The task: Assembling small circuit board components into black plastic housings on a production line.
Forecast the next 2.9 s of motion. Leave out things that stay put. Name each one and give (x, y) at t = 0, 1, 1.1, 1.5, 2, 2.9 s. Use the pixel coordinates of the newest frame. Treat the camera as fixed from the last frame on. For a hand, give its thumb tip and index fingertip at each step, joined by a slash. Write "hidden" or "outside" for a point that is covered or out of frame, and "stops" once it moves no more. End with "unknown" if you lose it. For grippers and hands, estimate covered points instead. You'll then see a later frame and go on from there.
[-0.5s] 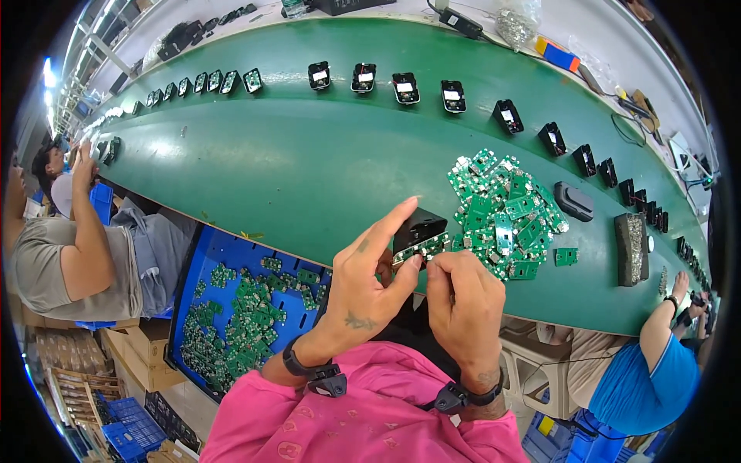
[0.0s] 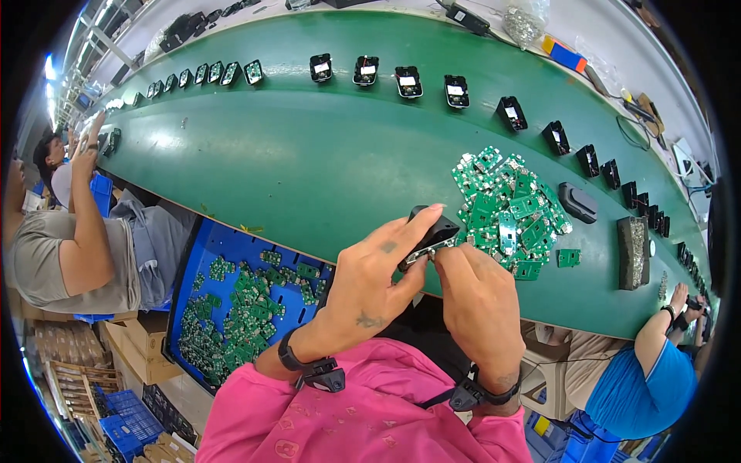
left hand: (418, 259)/(435, 203) (422, 253)/(442, 201) (421, 255)/(444, 204) (418, 260)/(447, 212) (415, 261)/(436, 214) (434, 273)/(435, 213)
right hand: (442, 265)/(443, 263) (445, 259)/(447, 256) (446, 260)/(447, 257) (441, 264)/(444, 263) (435, 263)/(437, 260) (461, 254)/(451, 275)

